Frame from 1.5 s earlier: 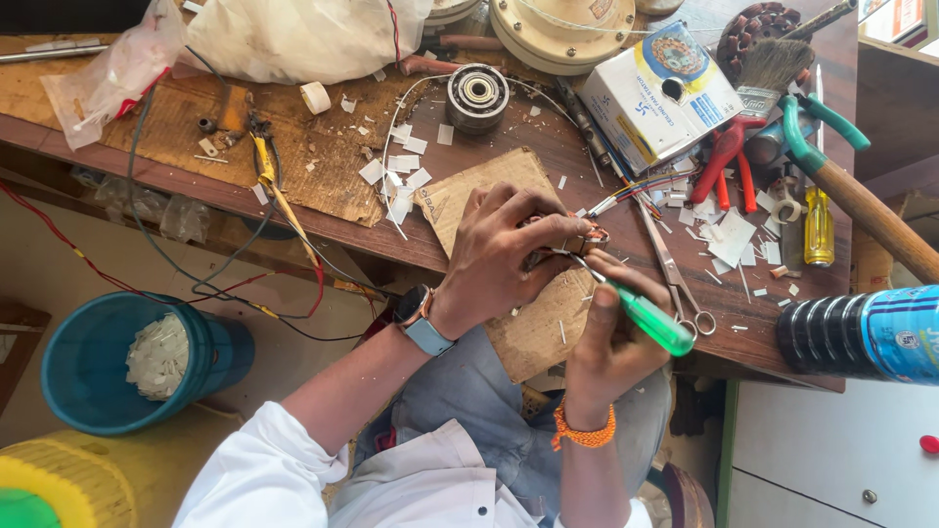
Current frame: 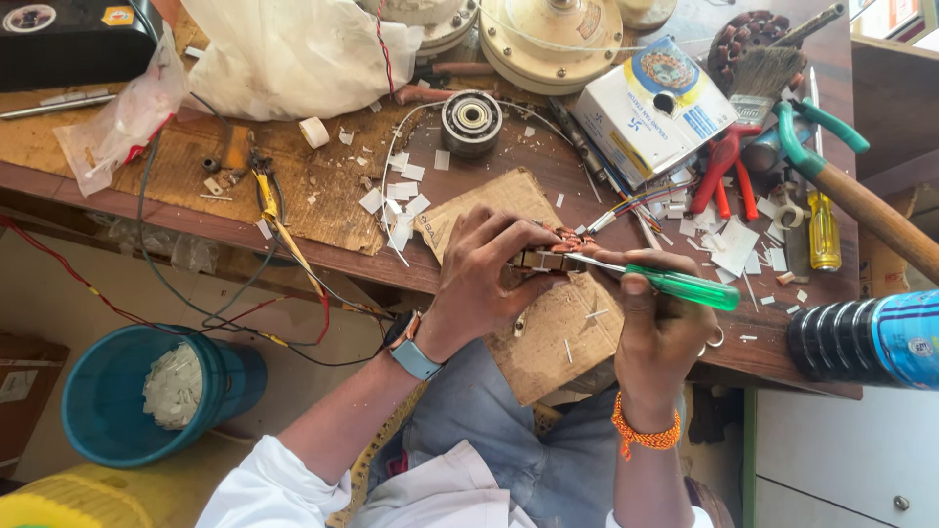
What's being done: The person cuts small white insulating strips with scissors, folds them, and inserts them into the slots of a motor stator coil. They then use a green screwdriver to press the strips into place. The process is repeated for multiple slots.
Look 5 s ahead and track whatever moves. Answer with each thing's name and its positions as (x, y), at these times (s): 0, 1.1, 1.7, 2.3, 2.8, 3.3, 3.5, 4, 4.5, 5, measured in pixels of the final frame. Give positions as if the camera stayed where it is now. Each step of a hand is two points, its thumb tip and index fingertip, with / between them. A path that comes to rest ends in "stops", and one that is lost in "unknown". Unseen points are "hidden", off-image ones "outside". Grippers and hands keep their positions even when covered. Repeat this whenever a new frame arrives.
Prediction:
green-handled screwdriver: (654, 279) (664, 246) (700, 279) (683, 255) (670, 247) (694, 323) (681, 320) (646, 336) (652, 351) (690, 331)
copper-wound motor stator: (549, 257) (557, 258) (576, 264) (584, 265) stops
left hand: (564, 283)/(554, 239) (571, 285)/(589, 222) (573, 286)/(586, 251) (589, 283)/(603, 250) (591, 287)/(607, 241) (582, 303)/(612, 249) (584, 304)/(610, 248) (601, 299)/(616, 256) (597, 301)/(615, 261) (576, 294)/(602, 242)
right hand: (636, 272)/(638, 257) (632, 242)/(641, 219) (681, 276)/(684, 249) (641, 249)/(653, 226) (631, 249)/(646, 227) (661, 313)/(675, 293) (648, 310)/(660, 287) (611, 317)/(627, 300) (629, 329)/(637, 309) (661, 319)/(665, 295)

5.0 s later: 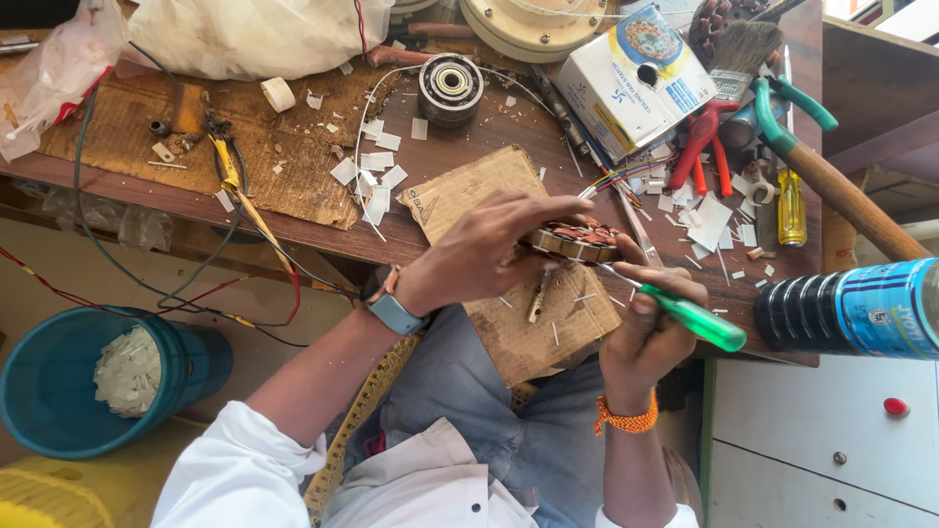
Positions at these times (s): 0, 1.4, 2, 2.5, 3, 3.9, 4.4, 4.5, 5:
green-handled screwdriver: (669, 304) (615, 298) (608, 323) (624, 314) (660, 291) (670, 294) (645, 299) (639, 312) (634, 269)
copper-wound motor stator: (568, 242) (533, 242) (536, 244) (539, 244) (540, 244) (557, 260) (560, 260) (559, 261) (553, 253)
left hand: (557, 268)/(584, 215) (539, 272)/(558, 225) (536, 269)/(565, 232) (542, 271)/(571, 232) (532, 275)/(556, 196) (570, 289)/(575, 254) (572, 288)/(582, 248) (576, 288)/(585, 248) (556, 292)/(563, 246)
right hand: (642, 292)/(645, 268) (587, 291)/(596, 272) (583, 300)/(590, 284) (596, 301)/(604, 284) (648, 288)/(646, 264) (645, 284)/(652, 264) (604, 275)/(620, 251) (596, 284)/(608, 259) (604, 266)/(598, 246)

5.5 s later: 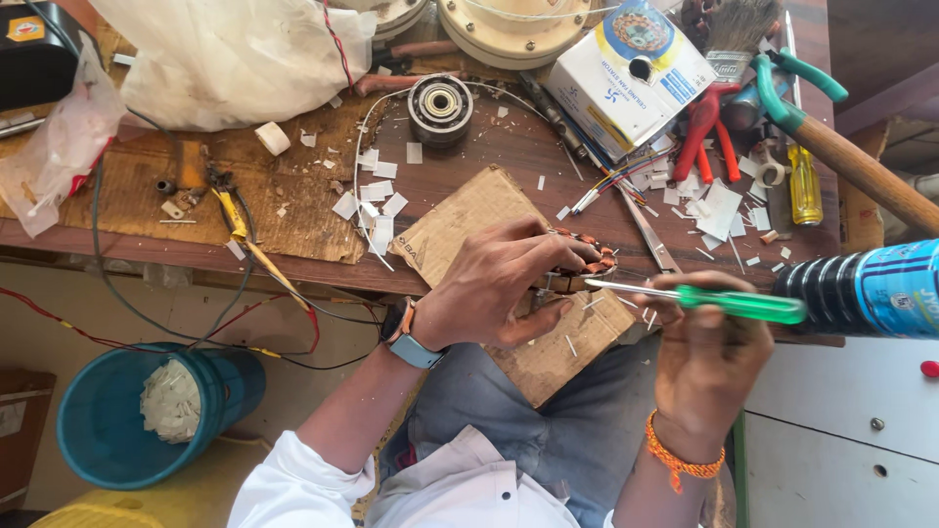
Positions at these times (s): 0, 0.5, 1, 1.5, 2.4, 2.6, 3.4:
green-handled screwdriver: (695, 298) (742, 300) (743, 294) (734, 310) (660, 336) (654, 356) (646, 299)
copper-wound motor stator: (563, 267) (554, 268) (556, 272) (551, 268) (567, 262) (568, 263) (528, 260)
left hand: (556, 309)/(583, 264) (565, 312)/(559, 278) (588, 326)/(588, 283) (539, 313)/(567, 266) (572, 300)/(586, 261) (573, 302)/(588, 266) (515, 294)/(509, 250)
right hand: (703, 304)/(688, 276) (768, 312)/(747, 297) (766, 306)/(744, 293) (753, 323)/(729, 308) (633, 334)/(638, 312) (631, 342)/(631, 320) (663, 291)/(637, 282)

